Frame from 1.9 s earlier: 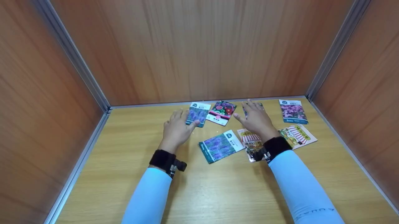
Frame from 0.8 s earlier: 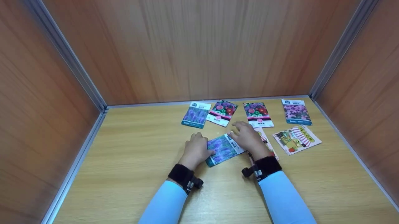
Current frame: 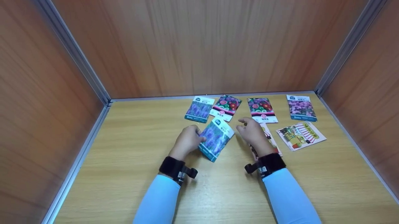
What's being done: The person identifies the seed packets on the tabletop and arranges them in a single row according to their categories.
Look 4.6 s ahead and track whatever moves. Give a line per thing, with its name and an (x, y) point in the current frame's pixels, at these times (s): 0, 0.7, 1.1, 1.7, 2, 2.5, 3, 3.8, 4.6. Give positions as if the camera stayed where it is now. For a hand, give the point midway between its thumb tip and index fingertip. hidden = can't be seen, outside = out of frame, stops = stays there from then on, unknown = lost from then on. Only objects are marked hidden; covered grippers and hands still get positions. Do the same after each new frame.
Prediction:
lavender seed packet: (215, 139) (210, 111) (214, 106) (214, 104) (215, 104) (214, 105) (214, 105) (188, 105) (169, 127)
left hand: (200, 138) (197, 122) (199, 120) (201, 118) (203, 118) (202, 119) (201, 119) (178, 116) (158, 135)
right hand: (235, 123) (224, 119) (225, 117) (226, 115) (227, 115) (227, 116) (225, 116) (222, 125) (245, 133)

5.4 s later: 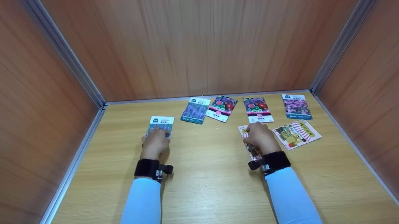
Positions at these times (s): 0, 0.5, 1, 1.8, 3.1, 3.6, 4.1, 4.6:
lavender seed packet: (158, 131) (135, 132) (131, 133) (126, 134) stops
lavender seed packet: (196, 110) (196, 110) (196, 110) (196, 110) (198, 111) (196, 122) (179, 129) (165, 133)
left hand: (166, 136) (140, 137) unknown

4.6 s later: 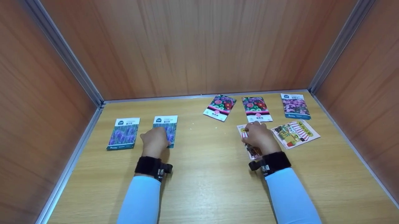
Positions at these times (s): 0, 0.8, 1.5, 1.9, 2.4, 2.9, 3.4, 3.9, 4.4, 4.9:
lavender seed packet: (163, 131) (152, 132) (149, 131) stops
left hand: (166, 145) (154, 144) (149, 143) (154, 142) (154, 140) (156, 139) (163, 143) stops
right hand: (241, 135) (241, 135) (241, 135) (241, 135) (241, 135) (241, 135) (237, 133) (219, 127) (212, 129) (213, 133)

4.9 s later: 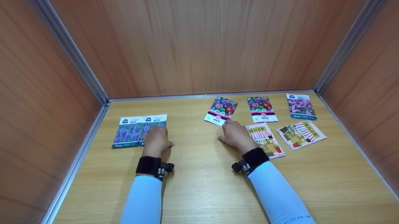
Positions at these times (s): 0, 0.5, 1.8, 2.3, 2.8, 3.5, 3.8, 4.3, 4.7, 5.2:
multicolored flower seed packet: (221, 111) (215, 115) (196, 128) (185, 127) (180, 127) stops
left hand: (168, 141) (183, 136) (195, 143) (187, 141) (182, 142) stops
right hand: (218, 133) (215, 136) (205, 148) (207, 147) (207, 147) (208, 147) (208, 147) (208, 147) (215, 138) (246, 118)

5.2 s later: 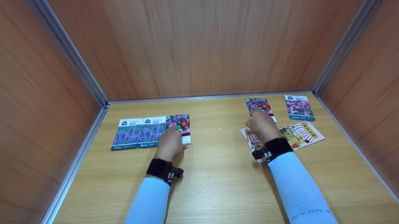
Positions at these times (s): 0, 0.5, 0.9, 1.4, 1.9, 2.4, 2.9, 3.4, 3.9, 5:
multicolored flower seed packet: (261, 110) (259, 110) (241, 110) (221, 117) (212, 123) (210, 124) (206, 127) (203, 127) stops
right hand: (245, 120) (246, 127) (230, 127) (211, 132) (204, 139) (210, 136) (210, 139) (206, 139) stops

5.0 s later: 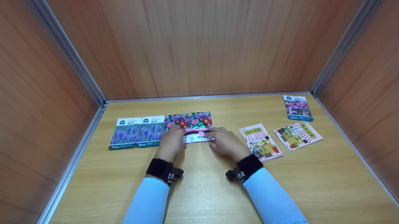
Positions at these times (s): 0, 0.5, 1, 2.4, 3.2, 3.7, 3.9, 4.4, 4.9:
pink striped cartoon seed packet: (261, 142) (261, 142) (258, 143) (238, 131) (228, 125) (225, 125) stops
right hand: (204, 139) (232, 131) (252, 142) (236, 135) (225, 134) (222, 134) (221, 134) (221, 134) (228, 130)

